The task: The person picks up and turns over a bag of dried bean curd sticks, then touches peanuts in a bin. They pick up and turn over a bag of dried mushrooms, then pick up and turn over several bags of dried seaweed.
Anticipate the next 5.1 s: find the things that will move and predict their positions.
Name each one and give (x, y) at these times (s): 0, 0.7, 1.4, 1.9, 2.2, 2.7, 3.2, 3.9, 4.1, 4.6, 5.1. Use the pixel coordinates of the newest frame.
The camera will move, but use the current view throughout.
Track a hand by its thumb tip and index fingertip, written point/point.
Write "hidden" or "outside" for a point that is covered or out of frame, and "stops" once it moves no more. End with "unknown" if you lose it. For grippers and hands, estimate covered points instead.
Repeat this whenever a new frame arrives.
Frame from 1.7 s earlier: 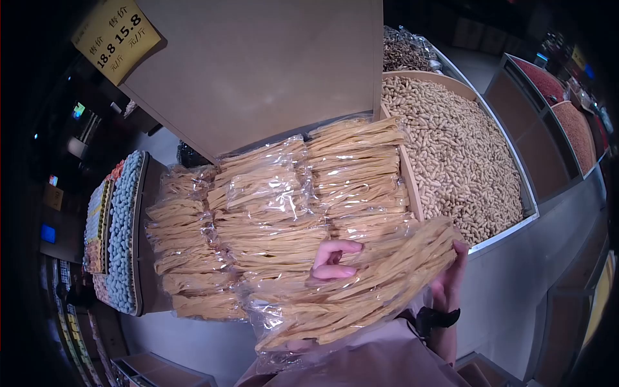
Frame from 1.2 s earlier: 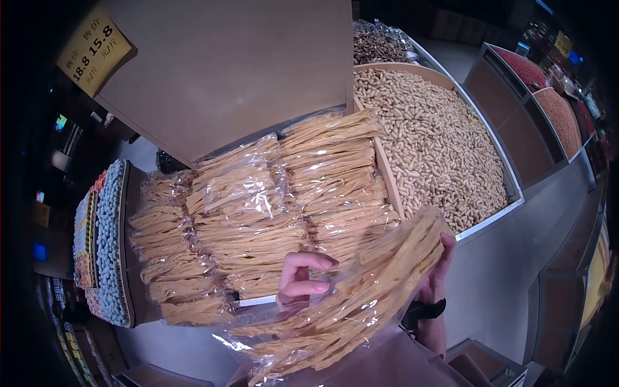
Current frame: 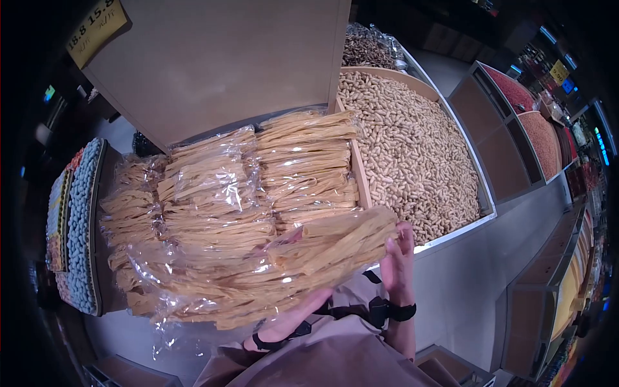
clear bag of dried bean curd sticks: (266, 271) (245, 286) (240, 299) (259, 240) (284, 220) (328, 204) (334, 213) (336, 208) (343, 209) stops
right hand: (390, 241)/(395, 220) (335, 283)/(333, 257) (331, 282)/(330, 258) (315, 285)/(321, 251) (329, 265)/(337, 234) (345, 218)/(350, 202) (321, 214)/(321, 202) (387, 225)/(395, 215) (399, 245)/(410, 235) (418, 248)/(425, 239) (420, 239)/(412, 219)

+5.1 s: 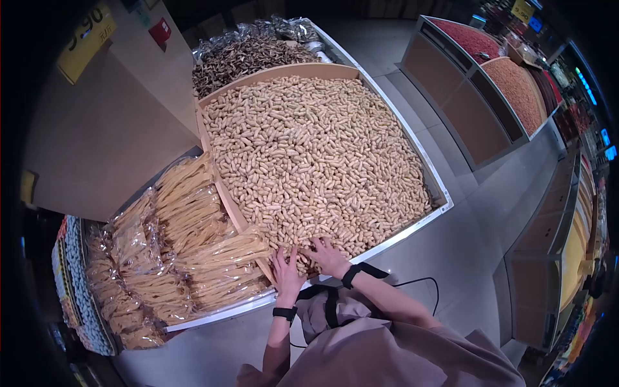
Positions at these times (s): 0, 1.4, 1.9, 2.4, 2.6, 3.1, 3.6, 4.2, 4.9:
clear bag of dried bean curd sticks: (222, 253) (222, 253) (222, 253) (222, 253) (222, 253) (222, 253) (222, 253) (224, 259) (348, 226)
left hand: (305, 277)/(296, 249) (295, 249)/(288, 241) (275, 233)/(289, 233) (295, 257)/(294, 246) (301, 281)/(304, 276) (305, 285)/(304, 281) (268, 274)/(264, 267) (225, 280)/(237, 270) (343, 241)/(357, 228)
right hand: (322, 267)/(302, 248) (308, 247)/(303, 240) (297, 232)/(286, 233) (305, 234)/(299, 230) (307, 239)/(303, 234) (309, 240)/(306, 235) (268, 251)/(273, 226) (266, 259)/(269, 244) (416, 230)/(405, 229)

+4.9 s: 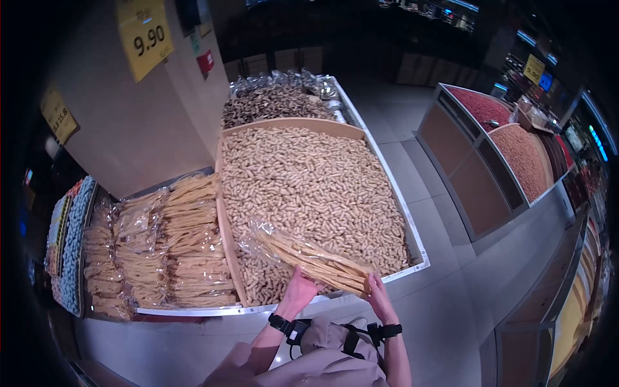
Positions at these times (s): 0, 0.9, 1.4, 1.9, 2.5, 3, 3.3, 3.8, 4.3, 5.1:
clear bag of dried bean curd sticks: (311, 259) (461, 224) (472, 181) (436, 139) (402, 112) (351, 75) (330, 73) (320, 76) (316, 87) (316, 87)
left hand: (297, 264)/(316, 260) (454, 208)/(457, 212) (472, 168)/(471, 170) (433, 141)/(434, 146) (403, 113)/(398, 117) (365, 70)/(353, 72) (343, 68)/(332, 70) (330, 68)/(323, 72) (329, 80)/(321, 85) (324, 82)/(319, 84)
right hand: (372, 275)/(365, 273) (494, 240)/(484, 244) (499, 193)/(492, 196) (456, 125)/(451, 129) (415, 94)/(413, 99) (374, 71)/(372, 75) (350, 75)/(347, 78) (337, 71)/(332, 76) (331, 83)/(324, 85) (324, 76)/(319, 80)

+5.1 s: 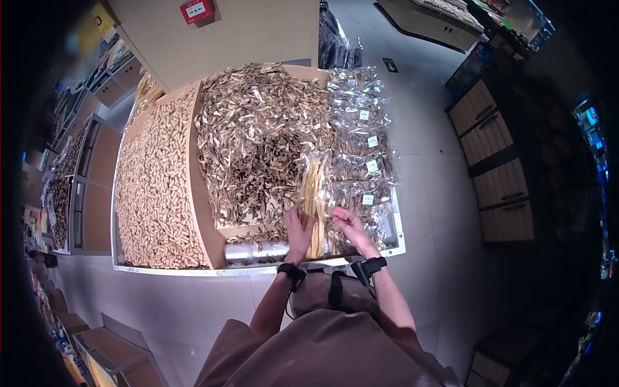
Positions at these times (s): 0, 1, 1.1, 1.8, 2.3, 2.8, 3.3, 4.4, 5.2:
clear bag of dried bean curd sticks: (314, 203) (278, 213) stops
clear labeled bag of dried mushrooms: (360, 201) (355, 205) (342, 223) (259, 239) (235, 247) (238, 231) (261, 212) (239, 220) (239, 227)
left hand: (313, 218)/(302, 206) (322, 205)/(303, 183) (320, 226)/(305, 210) (245, 261)/(231, 241) (218, 266)/(204, 253) (213, 252)/(207, 237) (237, 236)/(227, 222) (232, 252)/(233, 239) (217, 253)/(218, 244)
right hand: (335, 220)/(334, 210) (403, 189)/(400, 178) (372, 204)/(370, 196) (284, 245)/(285, 219) (250, 256)/(251, 222) (265, 240)/(274, 213) (309, 236)/(309, 228) (277, 238)/(290, 212) (254, 238)/(283, 209)

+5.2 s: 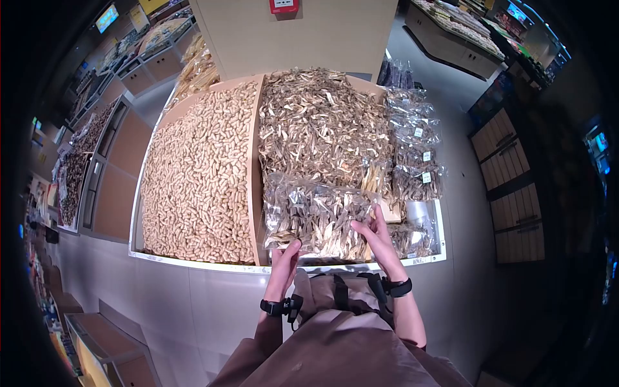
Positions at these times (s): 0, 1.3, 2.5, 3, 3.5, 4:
clear labeled bag of dried mushrooms: (319, 218) (336, 212) (329, 237) (309, 241) (298, 234) (316, 239)
left hand: (296, 241)/(293, 232) (347, 243)/(328, 223) (286, 235)/(285, 226) (272, 257)/(277, 254) (263, 250)/(267, 254) (289, 240)/(291, 241)
right hand: (354, 223)/(371, 202) (381, 218)/(394, 200) (363, 231)/(356, 227) (336, 230)/(348, 218) (357, 214)/(341, 219) (347, 239)/(348, 237)

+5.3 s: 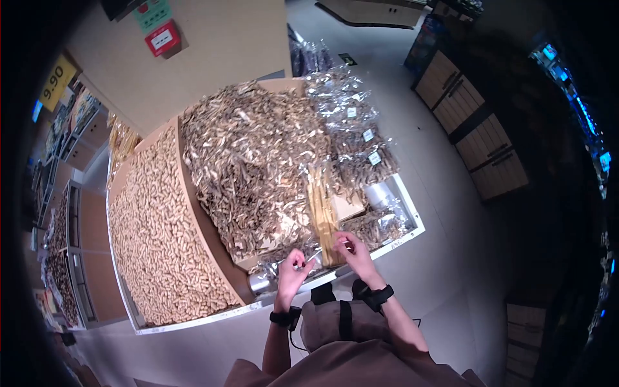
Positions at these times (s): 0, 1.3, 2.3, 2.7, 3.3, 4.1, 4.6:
clear bag of dark purple dried seaweed: hidden hidden (284, 57) (284, 57) (284, 57) (283, 52) (285, 43)
left hand: (312, 260)/(303, 263) (438, 180)/(434, 168) (396, 93)/(383, 90) (374, 47)/(366, 45) (335, 30)/(323, 34) (298, 35)/(288, 39) (297, 6)/(294, 13)
right hand: (338, 245)/(341, 227) (489, 189)/(483, 181) (408, 71)/(397, 73) (376, 41)/(367, 45) (343, 22)/(337, 26) (300, 12)/(296, 17) (284, 10)/(272, 11)

